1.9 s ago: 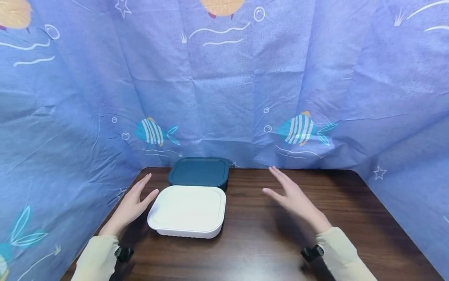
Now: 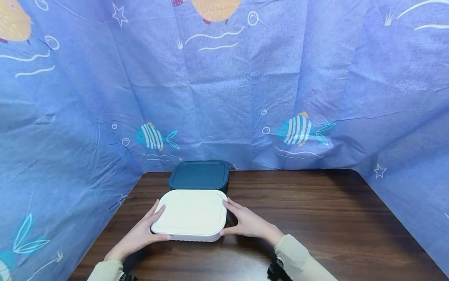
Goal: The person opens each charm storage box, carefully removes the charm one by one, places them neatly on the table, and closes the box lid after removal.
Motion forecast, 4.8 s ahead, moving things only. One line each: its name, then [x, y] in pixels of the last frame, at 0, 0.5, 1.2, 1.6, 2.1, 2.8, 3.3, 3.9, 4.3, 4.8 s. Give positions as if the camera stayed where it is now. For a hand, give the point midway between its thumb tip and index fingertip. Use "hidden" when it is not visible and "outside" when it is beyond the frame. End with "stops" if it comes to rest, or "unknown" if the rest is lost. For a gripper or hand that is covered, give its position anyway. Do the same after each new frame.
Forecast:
white plastic box lid: [190, 212] [191, 211] [188, 201] [189, 194] [190, 190] [193, 185] [197, 183] [203, 175] [206, 170] [206, 169]
right hand: [220, 217] [221, 217] [221, 206] [223, 199] [225, 196] [226, 182] [232, 170] [224, 171] stops

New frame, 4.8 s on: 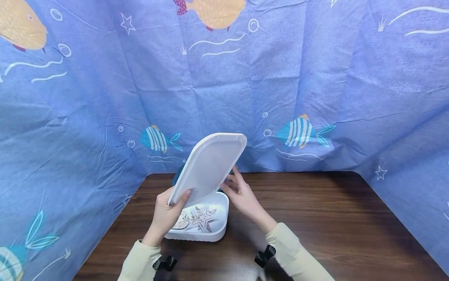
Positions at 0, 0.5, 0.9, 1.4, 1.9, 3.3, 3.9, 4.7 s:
white plastic box lid: [208, 169] [202, 166] [191, 161] [169, 159] [154, 158] [137, 186] [137, 197] [138, 206]
left hand: [189, 191] [182, 186] [170, 178] [142, 167] [129, 164] [103, 185] [103, 196] [108, 205]
right hand: [226, 173] [223, 172] [216, 168] [198, 168] [180, 177] [145, 214] [139, 228] [140, 240]

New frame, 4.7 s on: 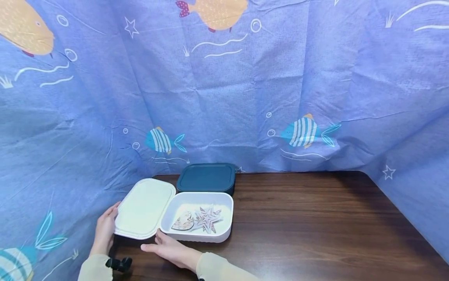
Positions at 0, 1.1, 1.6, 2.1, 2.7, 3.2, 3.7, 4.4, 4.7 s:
white plastic box lid: [144, 208] [148, 214] stops
left hand: [114, 206] [123, 216] [122, 218] [124, 219] [124, 220] [124, 220] [124, 220] [124, 215] [126, 208]
right hand: [145, 241] [151, 242] [151, 242] [152, 245] [152, 246] [151, 246] [153, 247] [153, 251] [154, 251]

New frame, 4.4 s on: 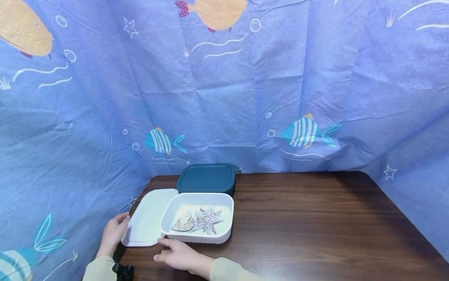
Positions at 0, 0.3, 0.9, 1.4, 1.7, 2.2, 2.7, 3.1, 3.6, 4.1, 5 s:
left hand: [124, 216] [126, 208] [142, 188] [152, 177] [153, 171] [161, 174] [166, 181] [172, 183] [177, 186] stops
right hand: [153, 253] [154, 252] [200, 196] [235, 174] [237, 179] [237, 183] [232, 185] [229, 185] [227, 187] stops

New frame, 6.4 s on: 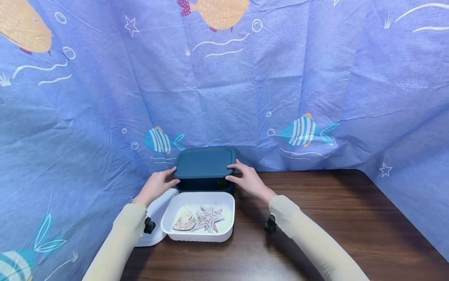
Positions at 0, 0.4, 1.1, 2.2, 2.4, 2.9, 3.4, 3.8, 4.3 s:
dark teal plastic box lid: [205, 162] [206, 156] [211, 149] [214, 143] [216, 143] [218, 144] [231, 153] [239, 157] [253, 155]
left hand: [176, 175] [181, 166] [184, 157] [185, 149] [186, 150] [187, 155] [195, 162] [207, 168] [220, 178]
right hand: [226, 173] [229, 167] [235, 162] [242, 159] [243, 158] [249, 154] [265, 144] [273, 142] [268, 156]

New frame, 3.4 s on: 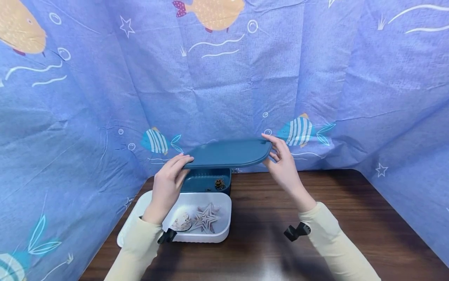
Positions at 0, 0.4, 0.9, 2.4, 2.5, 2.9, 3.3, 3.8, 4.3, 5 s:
dark teal plastic box lid: [227, 154] [235, 158] [249, 156] [244, 157] [244, 158] [244, 160] [245, 164] [251, 169] [258, 179] [263, 198]
left hand: [191, 163] [202, 169] [215, 179] [223, 181] [223, 181] [223, 180] [223, 179] [229, 188] [239, 204] [246, 223]
right hand: [261, 145] [269, 142] [263, 157] [272, 164] [272, 164] [272, 165] [272, 166] [277, 168] [283, 177] [286, 196]

